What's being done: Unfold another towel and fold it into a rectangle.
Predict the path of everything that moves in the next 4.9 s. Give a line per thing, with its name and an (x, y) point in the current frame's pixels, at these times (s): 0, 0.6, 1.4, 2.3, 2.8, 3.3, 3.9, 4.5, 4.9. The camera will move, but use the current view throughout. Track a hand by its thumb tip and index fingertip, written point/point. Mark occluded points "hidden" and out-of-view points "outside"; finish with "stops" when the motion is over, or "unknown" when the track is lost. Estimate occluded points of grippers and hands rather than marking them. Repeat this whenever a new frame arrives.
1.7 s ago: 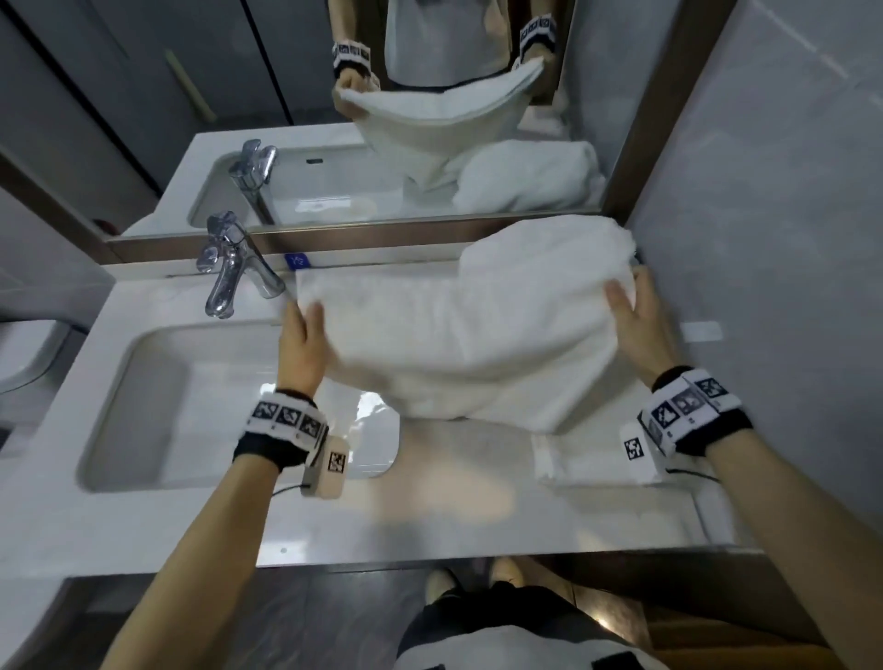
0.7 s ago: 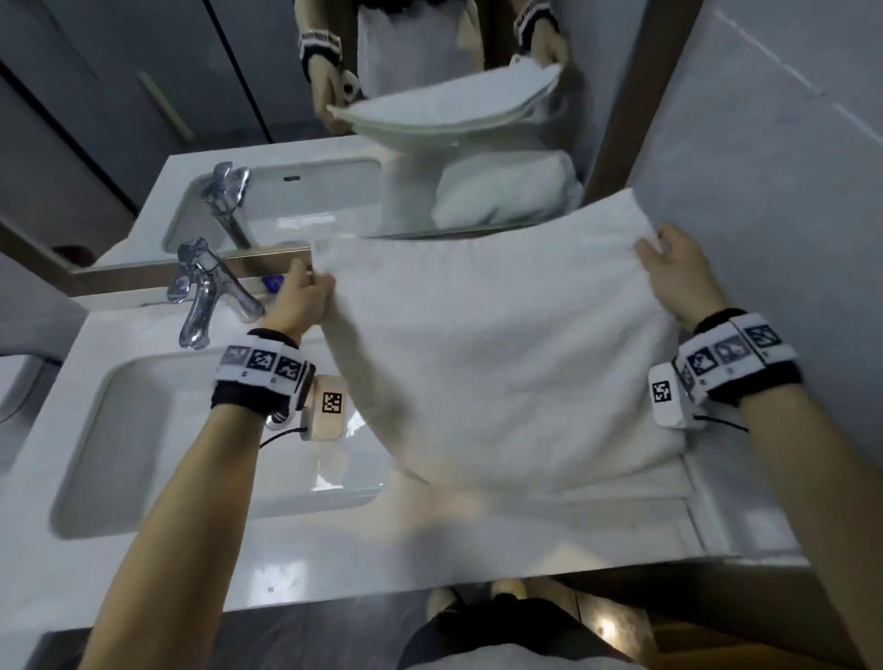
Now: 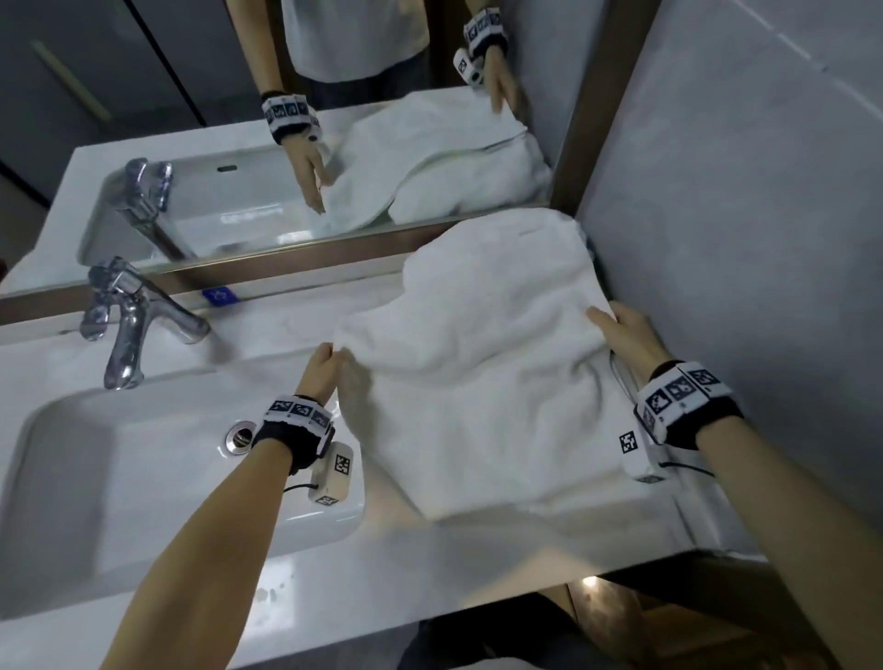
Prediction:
white towel with red logo: (483, 407) (487, 414) (498, 436) (495, 446) (499, 472) (509, 496) (507, 511) (513, 527) (514, 523)
left hand: (345, 349)/(347, 355) (340, 385)/(341, 373) (353, 454)/(358, 469) (343, 474)/(343, 457) (360, 511)/(347, 515) (341, 532)/(334, 529) (370, 619)/(362, 578) (425, 641)/(411, 611) (448, 667)/(448, 591)
right hand: (588, 309)/(583, 317) (615, 337)/(610, 340) (629, 431)/(631, 426) (636, 446)/(628, 436) (629, 470)/(629, 474) (664, 514)/(664, 511) (647, 563)/(655, 536) (655, 614)/(675, 557) (656, 614)/(666, 565)

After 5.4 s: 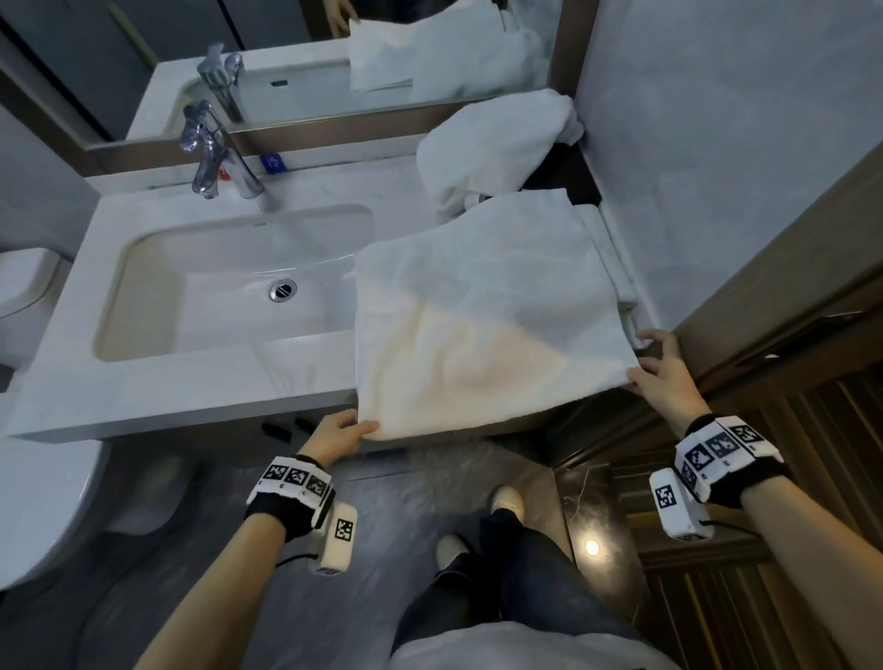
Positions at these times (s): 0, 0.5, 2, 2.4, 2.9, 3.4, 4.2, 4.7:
white towel with red logo: (490, 315) (484, 311) (470, 252) (468, 237) (454, 159) (486, 265) (479, 258) (481, 251)
left hand: (375, 423)/(376, 426) (343, 425)/(368, 392) (369, 235)/(355, 235) (357, 220)/(353, 226) (331, 173)/(318, 153) (331, 305)/(357, 297) (369, 261)/(369, 258) (374, 251)/(374, 243)
right hand: (627, 375)/(629, 339) (632, 350)/(623, 334) (544, 178)/(566, 183) (559, 169)/(558, 176) (583, 125)/(594, 115) (619, 261)/(607, 259) (574, 198)/(579, 207) (574, 199)/(574, 206)

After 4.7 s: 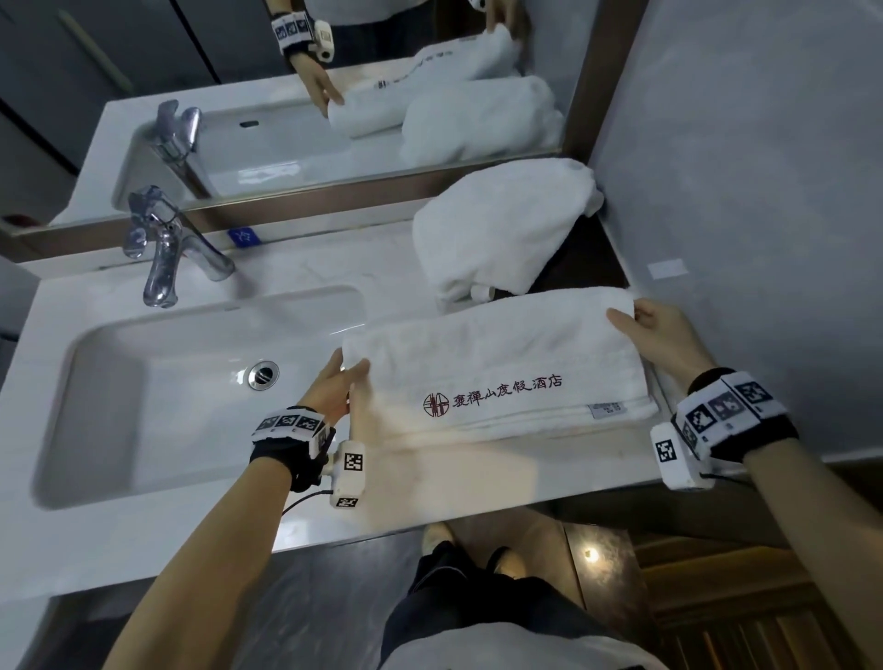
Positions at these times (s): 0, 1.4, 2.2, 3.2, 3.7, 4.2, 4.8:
white towel with red logo: (497, 366) (508, 362) (430, 372) (400, 376) (404, 373) (413, 370) (595, 350)
left hand: (369, 361)/(368, 347) (502, 411)/(485, 329) (352, 356)/(322, 346) (359, 365)/(340, 355) (399, 359)/(366, 323) (366, 353)/(358, 365) (540, 340)/(512, 348)
right hand: (608, 311)/(606, 316) (595, 356)/(604, 340) (455, 335)/(450, 285) (427, 356)/(435, 314) (422, 359)/(428, 319) (444, 359)/(479, 331) (647, 337)/(671, 299)

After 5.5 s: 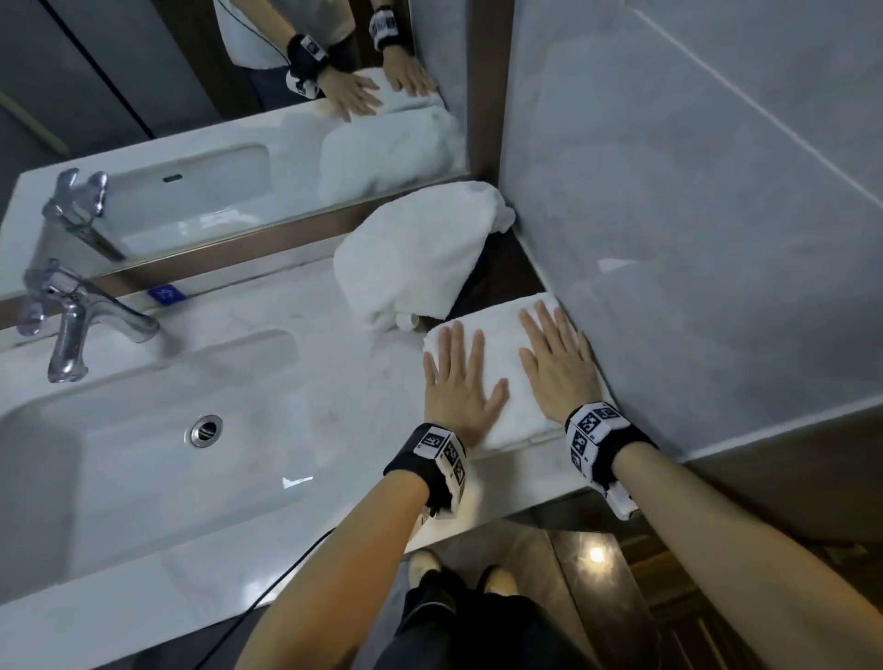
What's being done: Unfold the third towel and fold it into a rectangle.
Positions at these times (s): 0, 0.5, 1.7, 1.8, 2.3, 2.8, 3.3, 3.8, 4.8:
white towel with red logo: (417, 251) (417, 251) (352, 253) (330, 233) (371, 319) (366, 327) (365, 326) (348, 301) (288, 202)
left hand: (504, 379)/(476, 331) (425, 319)/(430, 291) (284, 252)/(294, 260) (246, 246)/(265, 250) (286, 319)/(291, 337) (366, 313)/(381, 280) (392, 312)/(384, 307) (347, 230)/(346, 218) (225, 56)/(209, 68)
right hand: (525, 350)/(527, 309) (518, 326)/(522, 307) (387, 179)/(390, 186) (362, 148)/(374, 166) (414, 226)/(414, 215) (443, 247)/(419, 224) (426, 231)/(431, 234) (336, 205)/(348, 206) (302, 204)/(306, 209)

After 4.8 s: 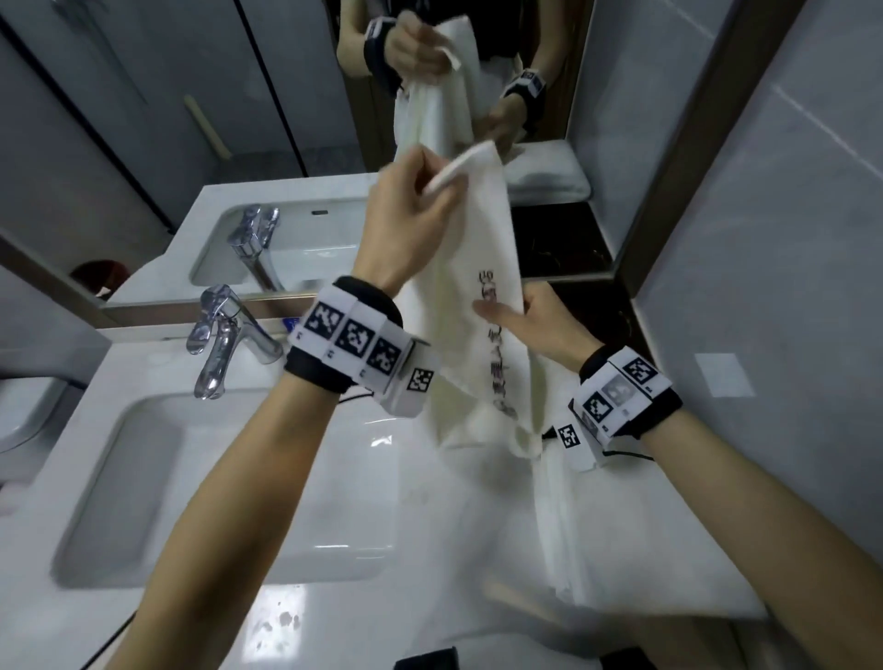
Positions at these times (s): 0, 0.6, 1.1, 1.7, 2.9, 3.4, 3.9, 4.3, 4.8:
white towel with red logo: (469, 311) (483, 299) (437, 391) (402, 403) (460, 294) (483, 307) (497, 360) (502, 363) (459, 358)
left hand: (461, 180)/(448, 193) (361, 192)/(355, 200) (326, 303)/(333, 298) (326, 317)/(332, 328) (266, 273)/(274, 259) (311, 271)/(319, 264) (458, 343)/(442, 289) (525, 337)/(521, 328) (436, 331)/(438, 320)
right hand: (472, 306)/(473, 309) (582, 242)/(583, 268) (534, 417)/(565, 410) (370, 377)/(384, 366) (599, 200)/(606, 189) (609, 237)/(620, 237) (542, 321)/(543, 319) (571, 313)/(557, 309) (496, 370)/(498, 328)

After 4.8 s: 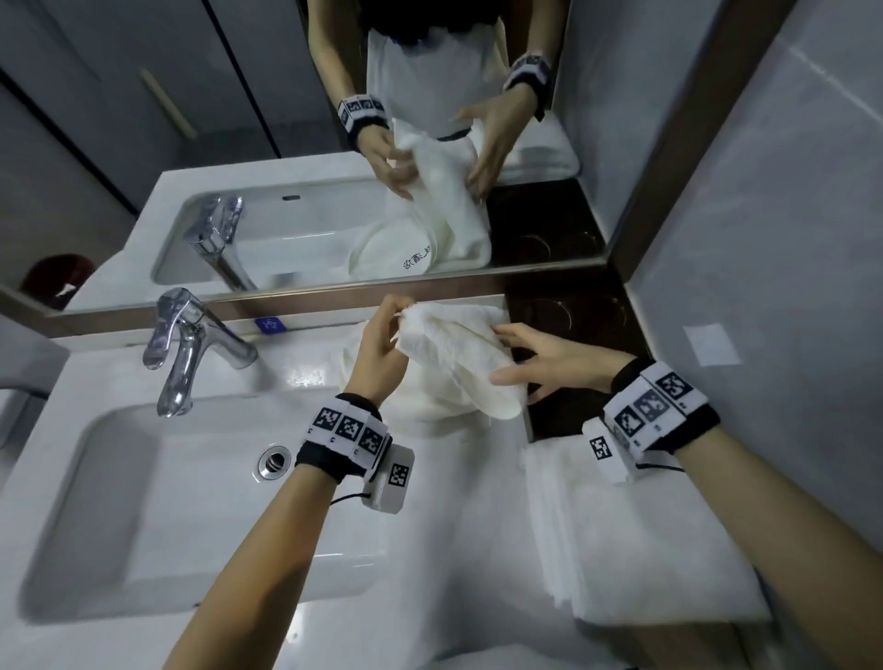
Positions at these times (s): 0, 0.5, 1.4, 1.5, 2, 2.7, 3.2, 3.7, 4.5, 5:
white towel with red logo: (444, 362) (472, 356) (509, 363) (516, 364) (494, 383) (504, 379) (508, 371) (518, 357) (512, 370) (510, 368)
left hand: (418, 334)/(419, 322) (428, 340)/(428, 334) (430, 383)/(431, 371) (425, 376)/(431, 361) (441, 383)/(462, 353) (401, 380)/(395, 384) (467, 355)/(459, 342) (501, 311)/(498, 306) (489, 325)/(482, 334) (483, 331)/(470, 338)
right hand: (485, 377)/(486, 327) (593, 298)/(563, 301) (626, 286)/(615, 283) (653, 308)/(644, 296) (479, 347)/(478, 318) (604, 350)/(622, 351) (531, 319)/(540, 324) (524, 303)/(545, 290) (500, 323)/(508, 316) (501, 312)/(526, 314)

